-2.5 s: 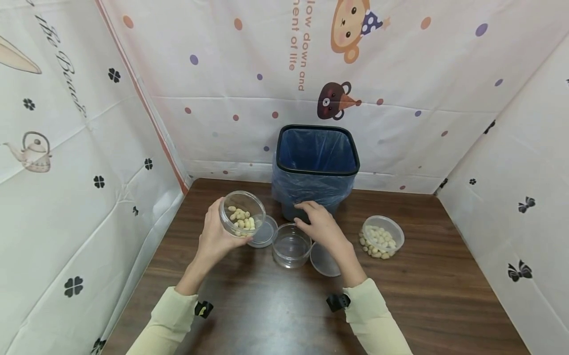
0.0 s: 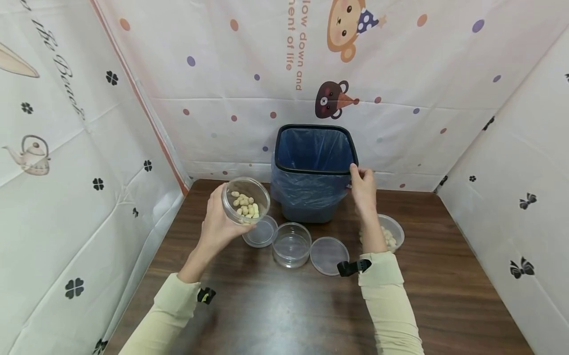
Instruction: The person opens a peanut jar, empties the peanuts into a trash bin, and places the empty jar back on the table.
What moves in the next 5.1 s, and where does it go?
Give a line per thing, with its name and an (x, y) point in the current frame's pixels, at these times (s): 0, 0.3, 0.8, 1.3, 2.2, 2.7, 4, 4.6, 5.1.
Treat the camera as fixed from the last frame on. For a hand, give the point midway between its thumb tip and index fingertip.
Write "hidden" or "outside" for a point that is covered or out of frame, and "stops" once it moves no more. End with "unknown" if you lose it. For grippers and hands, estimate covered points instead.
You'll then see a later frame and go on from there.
clear plastic jar: (244, 202) (246, 195) (253, 176) (262, 155) (277, 135) (282, 138) (285, 129) (284, 129) (290, 130)
batch of peanuts: (245, 206) (246, 199) (251, 180) (257, 161) (271, 148) (275, 152) (286, 151) (285, 154) hidden
left hand: (242, 206) (242, 197) (250, 178) (258, 155) (274, 136) (279, 133) (286, 127) (285, 124) (291, 127)

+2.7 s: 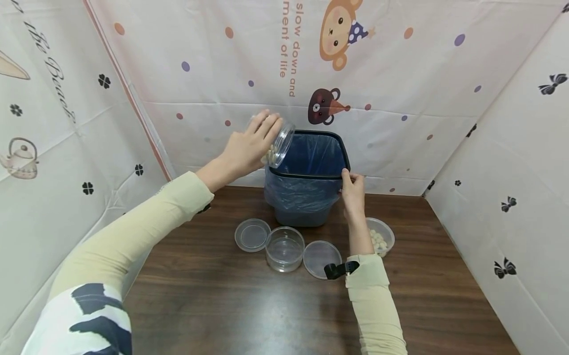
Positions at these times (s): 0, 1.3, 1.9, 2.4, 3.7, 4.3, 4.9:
clear plastic jar: (276, 142) (280, 134) (279, 134) (284, 134) (292, 137) (268, 135) (231, 184)
left hand: (273, 137) (280, 131) (279, 129) (285, 132) (293, 141) (261, 133) (228, 188)

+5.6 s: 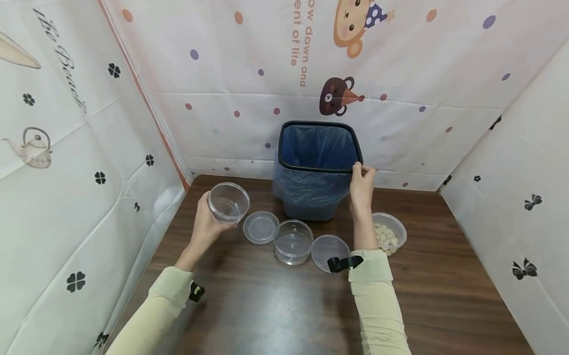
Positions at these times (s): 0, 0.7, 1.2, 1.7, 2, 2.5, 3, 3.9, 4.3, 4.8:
clear plastic jar: (228, 205) (221, 219) stops
clear plastic jar: (388, 236) (388, 236) (388, 236) (388, 236) (388, 236) (388, 236) (388, 236) (379, 236) (380, 236) (371, 235)
translucent round lid: (389, 229) (389, 229) (389, 229) (389, 229) (389, 229) (389, 229) (389, 229) (382, 228) (382, 229) (376, 228)
batch of peanuts: (386, 238) (386, 238) (386, 238) (386, 238) (386, 238) (386, 238) (386, 238) (376, 238) (376, 238) (367, 236)
left hand: (225, 210) (218, 224) (217, 227) (216, 221) (242, 216) (299, 228) (351, 245) (376, 235) (379, 234) (371, 233)
right hand: (361, 166) (361, 167) (361, 166) (361, 165) (365, 169) (370, 197) (380, 212) (387, 222) stops

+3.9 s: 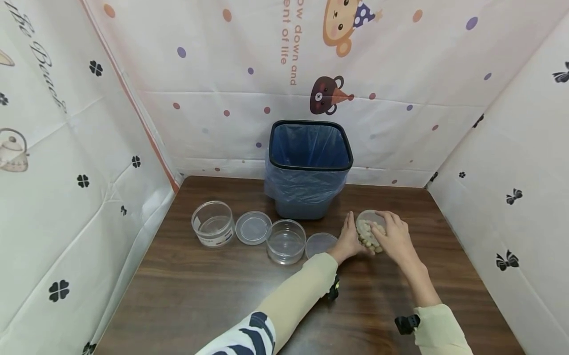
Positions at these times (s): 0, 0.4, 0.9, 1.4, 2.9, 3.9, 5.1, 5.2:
clear plastic jar: (372, 234) (372, 234) (364, 232) (363, 226) (334, 216) (292, 215) (287, 209) (286, 209)
translucent round lid: (373, 226) (374, 226) (367, 225) (367, 220) (340, 212) (301, 213) (297, 208) (296, 208)
batch of peanuts: (369, 236) (369, 236) (361, 235) (360, 230) (333, 225) hidden hidden hidden
left hand: (367, 232) (370, 232) (362, 231) (364, 226) (333, 216) (294, 218) (288, 208) (287, 207)
right hand: (378, 219) (379, 219) (380, 220) (378, 219) (345, 205) (296, 202) (297, 191) (296, 192)

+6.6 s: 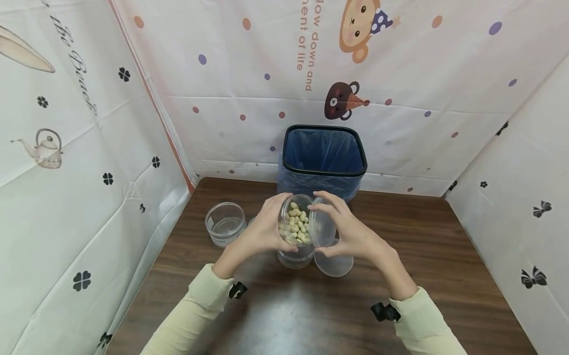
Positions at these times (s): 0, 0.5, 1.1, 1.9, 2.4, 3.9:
clear plastic jar: (296, 222) (292, 219) (288, 216) (287, 215) (281, 211) (257, 184)
translucent round lid: (323, 224) (344, 221) (377, 223) (395, 230) (395, 234) (400, 239)
batch of peanuts: (298, 224) (293, 223) (289, 218) (288, 218) (283, 214) (259, 187)
left hand: (297, 224) (290, 222) (284, 218) (283, 217) (279, 214) (255, 185)
right hand: (316, 231) (340, 224) (377, 219) (405, 233) (404, 240) (367, 166)

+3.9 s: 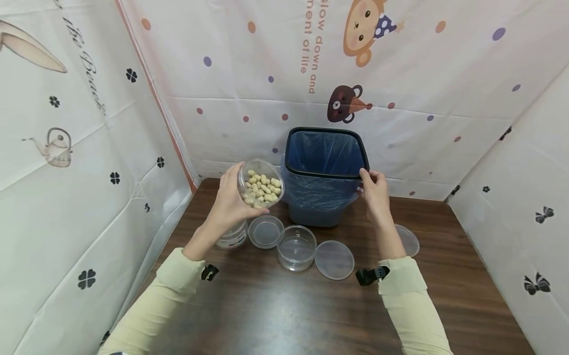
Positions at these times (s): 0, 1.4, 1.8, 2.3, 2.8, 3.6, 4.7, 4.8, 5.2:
clear plastic jar: (260, 185) (295, 134) (299, 132) (302, 133) (304, 132) (309, 133) (312, 135) (313, 137) (316, 141)
batch of peanuts: (261, 188) (298, 142) (303, 145) (303, 146) (303, 146) (303, 150) hidden hidden (308, 166)
left hand: (257, 187) (297, 134) (300, 132) (306, 133) (306, 128) (310, 128) (314, 133) (316, 134) (319, 140)

